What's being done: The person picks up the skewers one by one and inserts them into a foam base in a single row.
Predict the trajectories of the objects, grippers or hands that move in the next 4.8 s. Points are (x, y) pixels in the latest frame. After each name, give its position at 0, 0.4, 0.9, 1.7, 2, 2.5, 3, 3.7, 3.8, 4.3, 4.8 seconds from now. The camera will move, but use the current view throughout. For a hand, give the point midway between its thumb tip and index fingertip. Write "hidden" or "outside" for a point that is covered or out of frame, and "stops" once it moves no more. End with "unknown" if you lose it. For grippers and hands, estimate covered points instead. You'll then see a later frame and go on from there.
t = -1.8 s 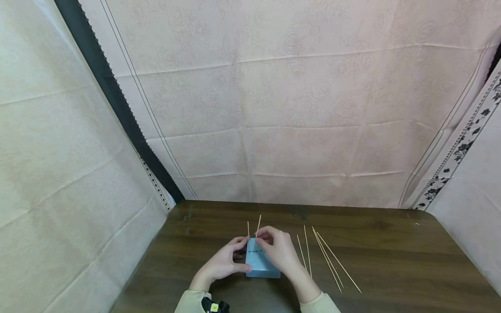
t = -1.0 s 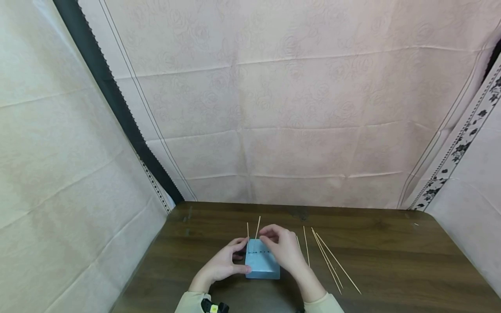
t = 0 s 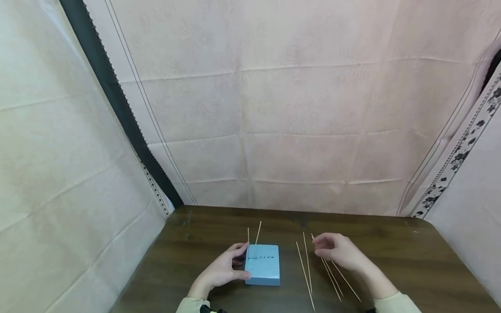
thin wooden skewer: (339, 271) (339, 271) (339, 270) (340, 271) (341, 272) (341, 271) (343, 270) (343, 270) (343, 269) (342, 263) (332, 256)
right hand: (311, 248) (329, 258) (330, 261) (333, 262) (334, 261) (334, 259) (334, 258) (335, 260) (335, 259) (334, 251) (326, 242)

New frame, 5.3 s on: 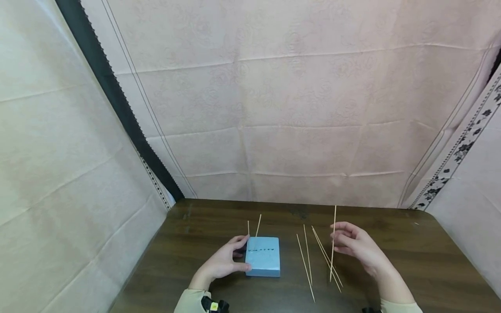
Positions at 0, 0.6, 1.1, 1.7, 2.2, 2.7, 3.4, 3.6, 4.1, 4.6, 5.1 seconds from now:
thin wooden skewer: (333, 243) (324, 241) (307, 238) (281, 229) (275, 225) (271, 228) (269, 229) stops
right hand: (329, 231) (323, 233) (306, 231) (281, 224) (275, 222) (271, 223) (268, 225) (267, 225) (266, 227) stops

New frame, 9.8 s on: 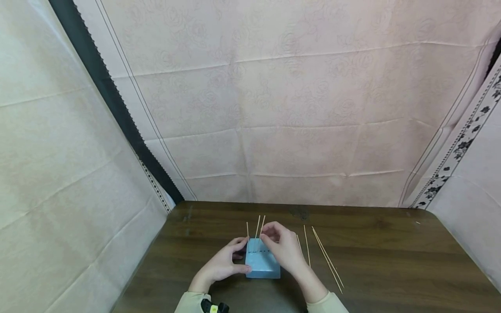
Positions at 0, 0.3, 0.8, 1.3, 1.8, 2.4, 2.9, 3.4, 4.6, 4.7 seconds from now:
right hand: (259, 233) (260, 233) (262, 232) (276, 229) (298, 234) (320, 244) (327, 251) (324, 252) (328, 252) (329, 253)

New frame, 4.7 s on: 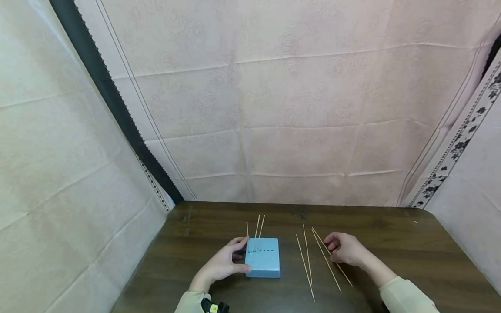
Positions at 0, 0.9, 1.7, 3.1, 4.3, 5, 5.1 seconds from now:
thin wooden skewer: (333, 256) (334, 258) (336, 258) (328, 235) (290, 227) (280, 227) (280, 227)
right hand: (328, 252) (330, 252) (331, 250) (324, 227) (287, 223) (279, 223) (278, 223)

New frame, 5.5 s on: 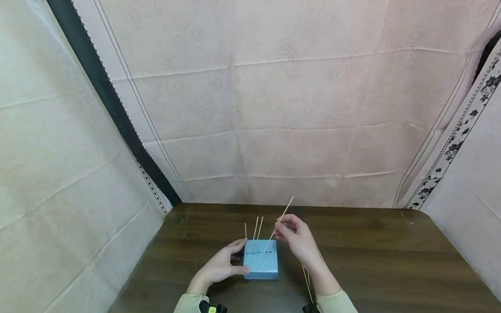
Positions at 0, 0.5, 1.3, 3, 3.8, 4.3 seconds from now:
thin wooden skewer: (277, 226) (273, 226) (269, 229) (266, 231) stops
right hand: (274, 224) (270, 226) (265, 228) (263, 232) (261, 235) (260, 236)

